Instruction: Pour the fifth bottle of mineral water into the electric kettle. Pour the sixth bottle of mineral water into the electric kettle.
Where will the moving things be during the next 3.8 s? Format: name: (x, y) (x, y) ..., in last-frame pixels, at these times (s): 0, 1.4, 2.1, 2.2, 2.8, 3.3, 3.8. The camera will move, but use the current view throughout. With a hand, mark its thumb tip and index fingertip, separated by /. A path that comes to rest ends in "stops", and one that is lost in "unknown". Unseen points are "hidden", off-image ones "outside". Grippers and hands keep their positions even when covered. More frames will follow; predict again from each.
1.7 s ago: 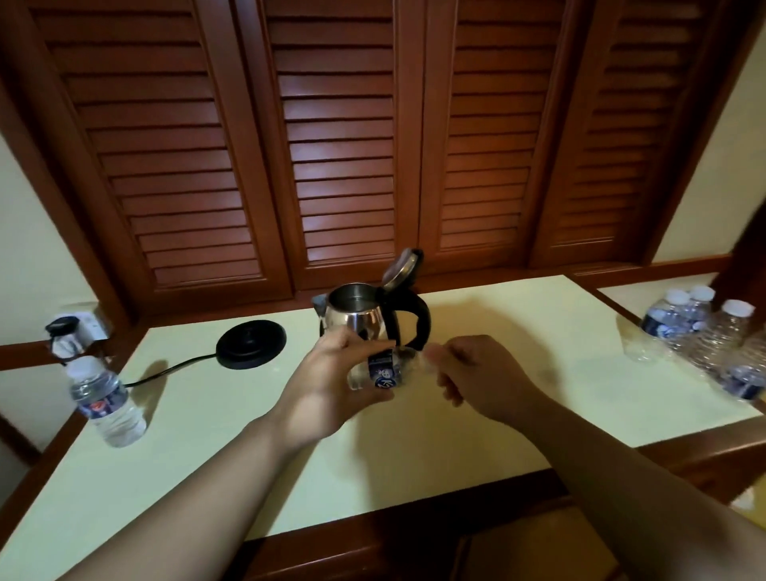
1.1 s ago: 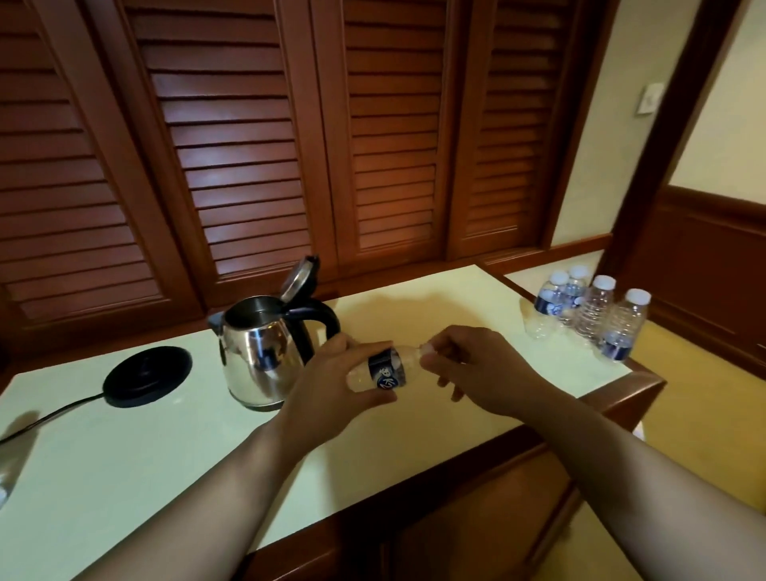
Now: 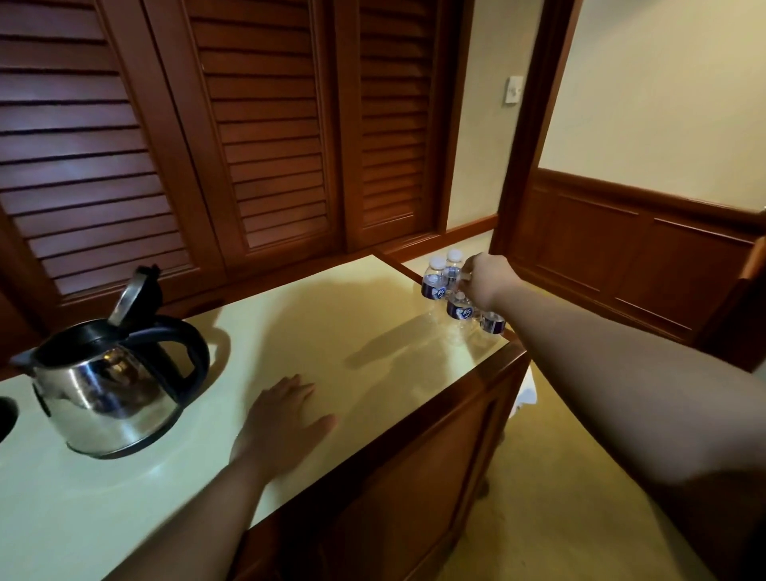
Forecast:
clear plastic water bottle with blue label: (460, 307) (438, 309) hidden hidden hidden hidden hidden
clear plastic water bottle with blue and red label: outside outside outside outside outside (12, 532) (8, 533)
left hand: (333, 409)/(312, 379) (170, 477)/(161, 446) outside outside outside (84, 547)/(52, 512) (77, 544)/(56, 511)
right hand: (465, 281)/(471, 280) (227, 440)/(237, 398) outside/(25, 516) outside/(27, 514) (79, 514)/(96, 445) outside/(12, 462) outside

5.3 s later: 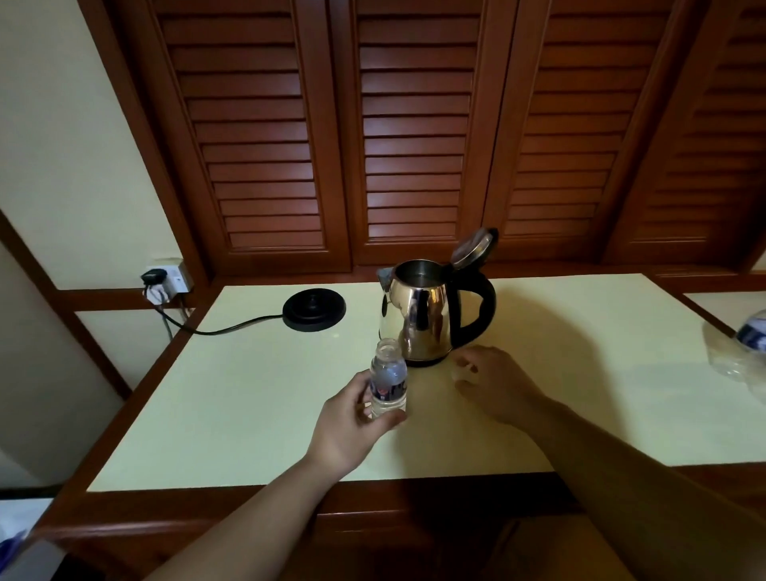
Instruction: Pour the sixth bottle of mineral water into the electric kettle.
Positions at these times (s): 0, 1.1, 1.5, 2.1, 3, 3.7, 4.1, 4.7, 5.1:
clear plastic water bottle with blue and red label: (388, 383) (372, 292) (367, 271) (361, 256) (366, 245) (367, 248) (373, 249) (387, 241) (389, 239)
left hand: (403, 415)/(392, 382) (394, 310)/(373, 284) (371, 295)/(371, 265) (355, 276)/(362, 244) (359, 264)/(372, 228) (359, 268)/(373, 234) (363, 266)/(374, 232) (376, 254)/(385, 223) (379, 250)/(389, 221)
right hand: (458, 374)/(451, 360) (443, 392)/(454, 365) stops

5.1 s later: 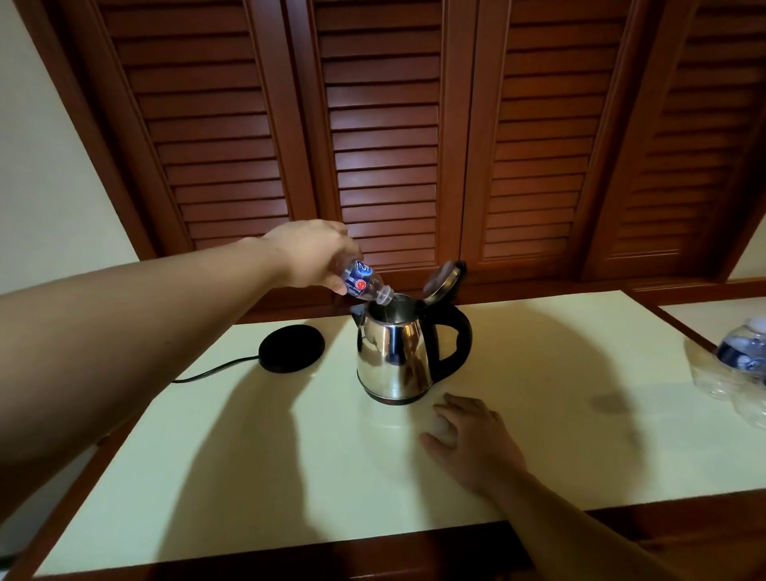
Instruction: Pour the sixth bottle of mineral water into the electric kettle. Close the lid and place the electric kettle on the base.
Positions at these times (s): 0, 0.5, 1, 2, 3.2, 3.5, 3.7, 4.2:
clear plastic water bottle with blue and red label: (357, 278) (335, 282) (360, 368) (483, 398) outside outside outside hidden
white bottle cap: (442, 429) (443, 426) (428, 357) (536, 390) hidden hidden hidden hidden
left hand: (347, 290)/(357, 260) (337, 308)/(325, 265) (366, 395)/(365, 352) (485, 424)/(486, 368) (609, 457)/(581, 415) (602, 455)/(580, 412) (603, 454)/(581, 411) (553, 425)/(534, 395)
right hand: (423, 432)/(434, 400) (427, 431)/(436, 422) (427, 366)/(425, 349) (530, 375)/(538, 403) outside outside outside (750, 377)/outside

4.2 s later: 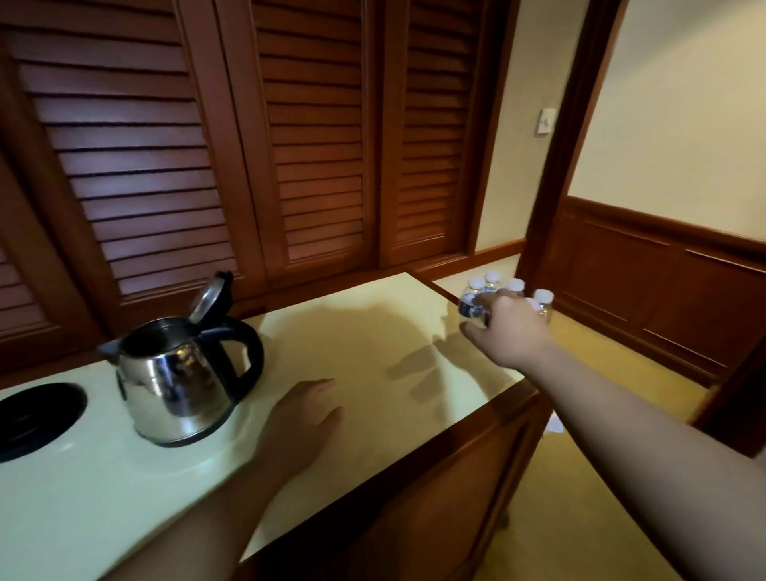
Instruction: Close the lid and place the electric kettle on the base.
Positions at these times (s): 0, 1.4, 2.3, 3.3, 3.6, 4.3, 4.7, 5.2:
steel electric kettle with black handle and lid: (174, 382) (174, 381) (192, 374) (5, 361) outside outside outside outside
round black kettle base: (36, 420) (36, 420) (36, 420) (36, 420) (36, 420) (36, 420) (9, 461) outside
left hand: (345, 407)/(332, 384) (172, 391)/(149, 387) (191, 391)/(136, 354) outside outside outside outside outside
right hand: (464, 324)/(477, 312) (136, 336)/(140, 324) (218, 369)/(250, 298) (15, 363)/(42, 277) outside/(56, 288) outside/(72, 298) (2, 395)/(69, 316) outside/(49, 336)

